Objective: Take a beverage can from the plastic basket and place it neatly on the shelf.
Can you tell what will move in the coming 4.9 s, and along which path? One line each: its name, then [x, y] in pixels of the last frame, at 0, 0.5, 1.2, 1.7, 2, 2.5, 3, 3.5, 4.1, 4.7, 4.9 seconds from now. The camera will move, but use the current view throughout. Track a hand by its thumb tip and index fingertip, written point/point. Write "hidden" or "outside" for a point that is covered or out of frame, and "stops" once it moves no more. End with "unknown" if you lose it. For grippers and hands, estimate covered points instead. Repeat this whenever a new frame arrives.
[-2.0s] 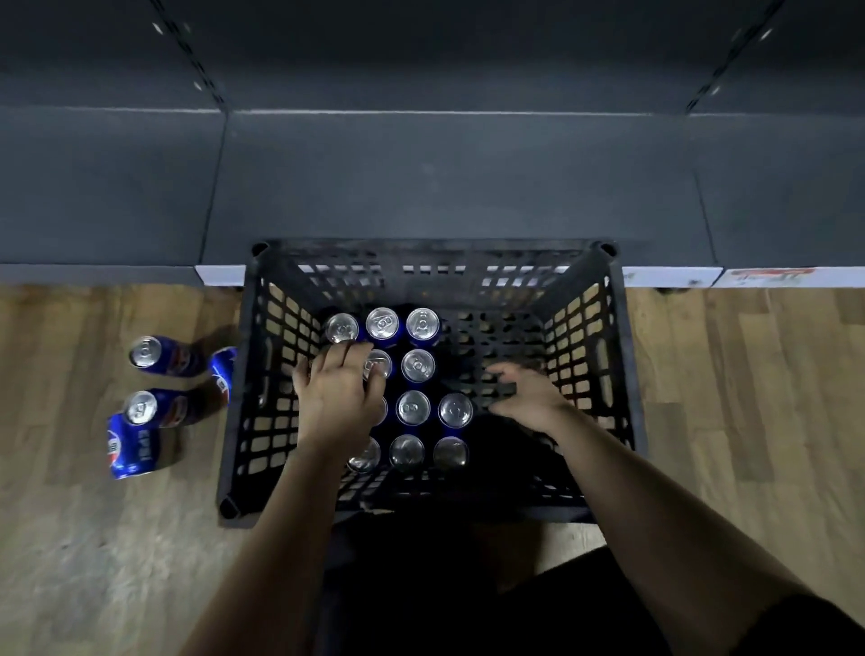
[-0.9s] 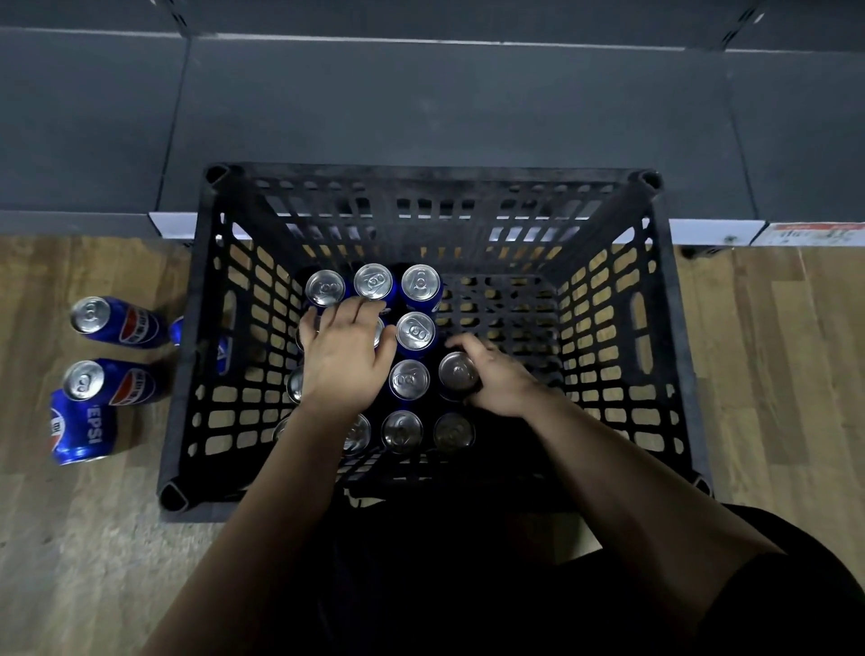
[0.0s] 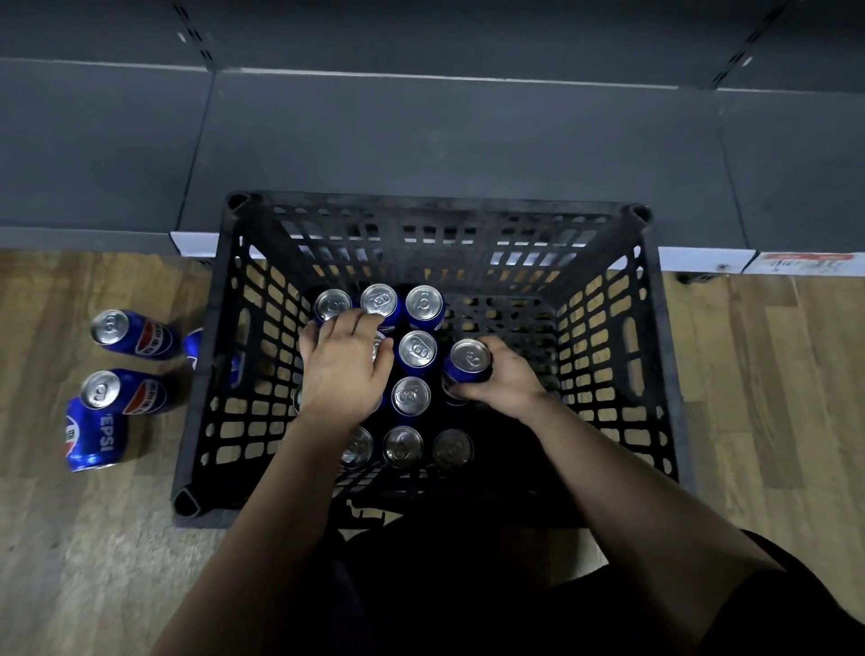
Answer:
blue Pepsi can: [466, 367] [539, 255] hidden hidden hidden hidden hidden hidden hidden hidden hidden
left hand: [383, 342]/[376, 324] [349, 171]/[342, 169] unknown
right hand: [451, 392]/[470, 349] [499, 289]/[533, 214] unknown

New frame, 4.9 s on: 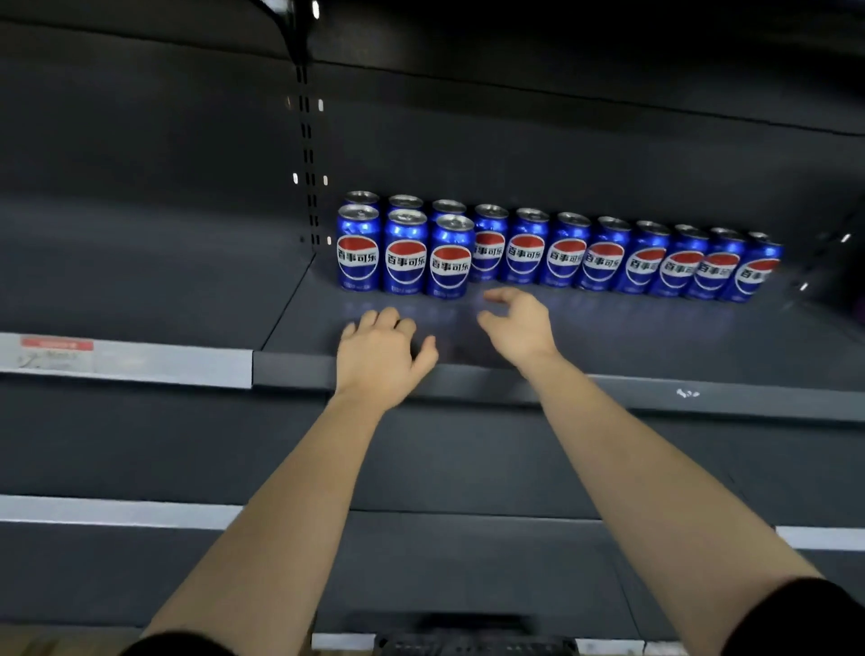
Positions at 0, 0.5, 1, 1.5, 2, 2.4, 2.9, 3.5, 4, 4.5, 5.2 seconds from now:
blue Pepsi can: outside outside outside outside outside outside outside outside outside outside [696, 542]
left hand: [428, 339]/[406, 339] [505, 469]/[492, 449] outside outside outside outside outside outside outside outside [566, 478]/[555, 451]
right hand: [484, 314]/[488, 292] [606, 448]/[597, 421] outside outside outside outside outside outside outside outside [647, 525]/[628, 472]

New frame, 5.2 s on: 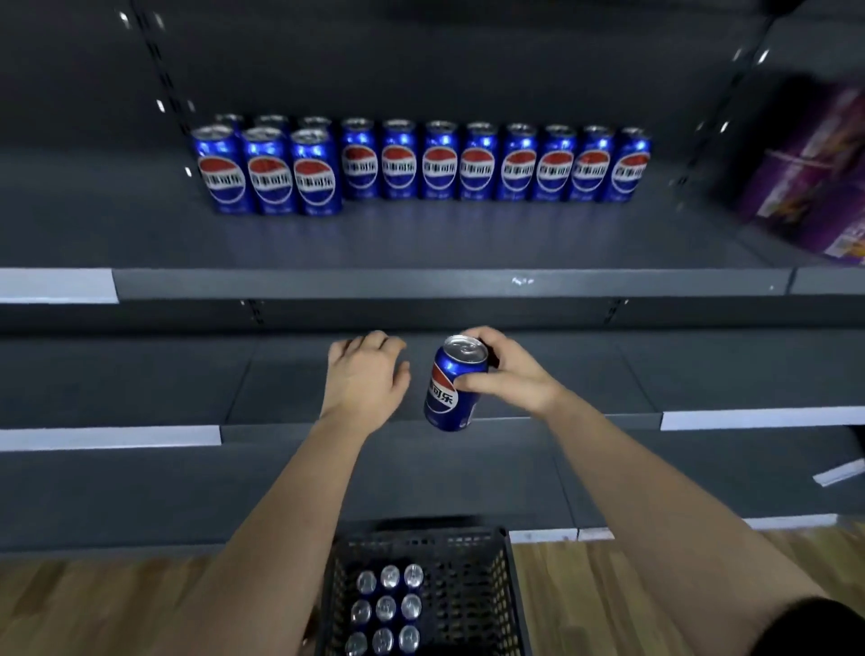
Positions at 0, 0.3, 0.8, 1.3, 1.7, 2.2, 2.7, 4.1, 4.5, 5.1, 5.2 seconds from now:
blue Pepsi can: [456, 383] [462, 282] [459, 211] [450, 212] [444, 209] [395, 192] [365, 176] [361, 178] [361, 178] hidden hidden
left hand: [402, 359]/[401, 341] [393, 293]/[393, 276] [386, 257]/[383, 247] [388, 258]/[384, 255] [390, 254]/[370, 252] [381, 253]/[360, 253] [374, 257]/[359, 255] [391, 292]/[378, 276] [420, 415]/[406, 399] [399, 562]/[387, 546] [397, 567]/[386, 555]
right hand: [459, 388]/[456, 350] [464, 279]/[472, 247] [457, 209]/[461, 174] [445, 213]/[451, 167] [429, 236]/[467, 183] [395, 216]/[418, 181] [367, 199]/[387, 164] [465, 253]/[460, 242] [492, 384]/[487, 373] [476, 557]/[478, 535] [464, 569]/[469, 548]

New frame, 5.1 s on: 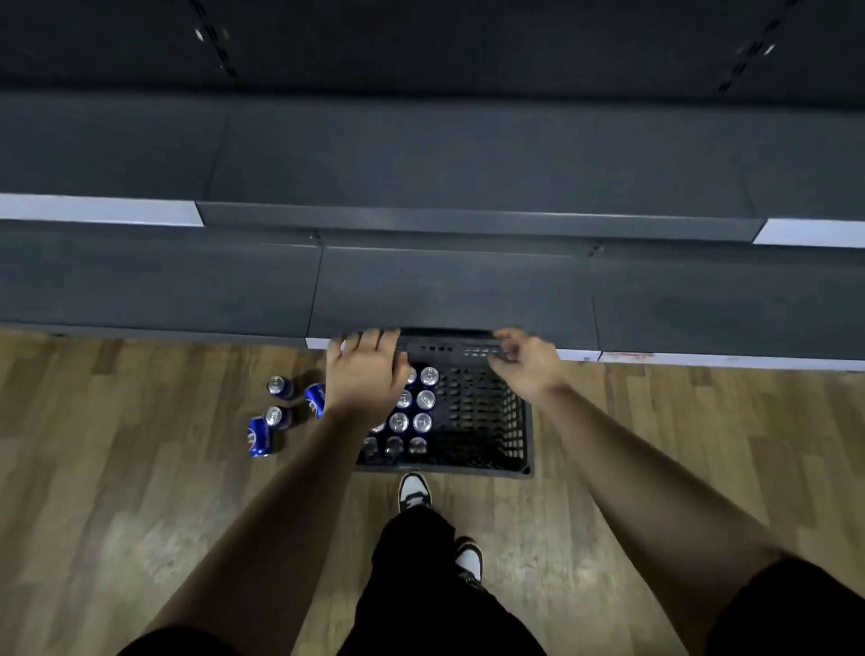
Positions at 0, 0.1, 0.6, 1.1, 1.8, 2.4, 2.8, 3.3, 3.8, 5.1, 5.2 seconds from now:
blue Pepsi can: [428, 377] [428, 377] [428, 377] [428, 377] [424, 381] [427, 376] [429, 376] [440, 365] [449, 266] outside outside
left hand: [400, 355]/[390, 341] [400, 361]/[391, 350] [402, 373]/[397, 364] [403, 382]/[397, 374] [400, 381]/[395, 372] [399, 383]/[394, 375] [399, 382]/[395, 376] [410, 373]/[406, 367] [404, 269]/[399, 261] outside outside
right hand: [490, 360]/[495, 339] [476, 370]/[483, 353] [449, 388]/[450, 371] [432, 392]/[442, 373] [421, 389]/[435, 367] [423, 383]/[435, 365] [424, 383]/[437, 367] [437, 374]/[453, 355] [442, 296]/[464, 260] outside outside

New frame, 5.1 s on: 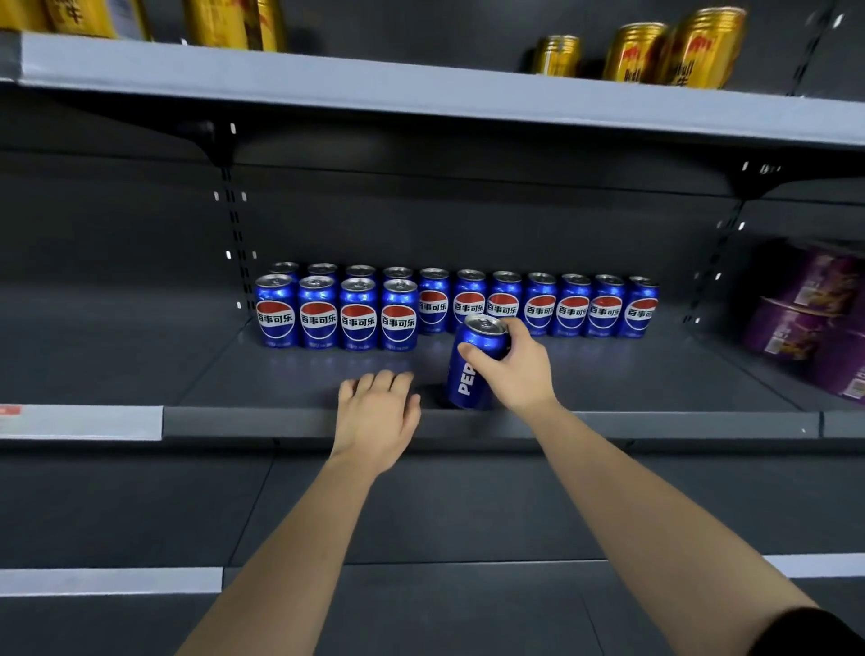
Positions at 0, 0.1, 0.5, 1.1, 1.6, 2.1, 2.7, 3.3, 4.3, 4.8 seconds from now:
blue Pepsi can: [477, 363] [475, 362] [469, 359] [459, 352] [450, 334] [439, 316] stops
left hand: [410, 394]/[405, 376] [409, 393]/[404, 374] [404, 400]/[403, 382] [408, 396]/[397, 376] [406, 397]/[393, 383] [404, 398]/[391, 389] [405, 397]/[390, 390] [418, 457]/[405, 416] outside outside
right hand: [462, 346]/[489, 324] [461, 345]/[490, 326] [458, 388]/[479, 333] [452, 388]/[472, 337] [436, 363]/[467, 326] [424, 343]/[457, 311] [426, 347]/[460, 319] [481, 411]/[485, 406] outside outside

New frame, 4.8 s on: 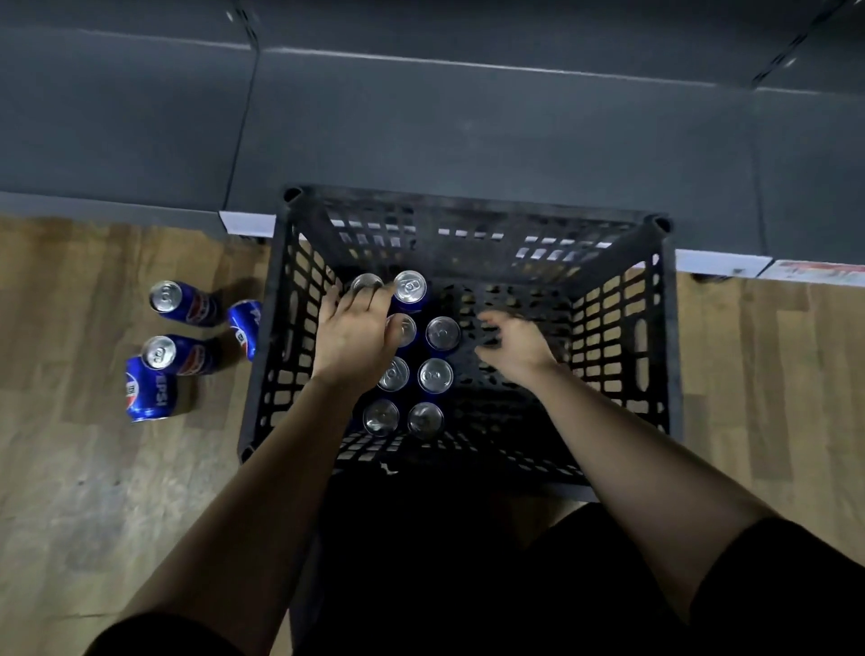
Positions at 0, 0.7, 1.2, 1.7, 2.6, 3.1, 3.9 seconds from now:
right hand: [475, 348]/[480, 316] [429, 359]/[445, 324] [426, 350]/[440, 313] [428, 352]/[449, 314] unknown

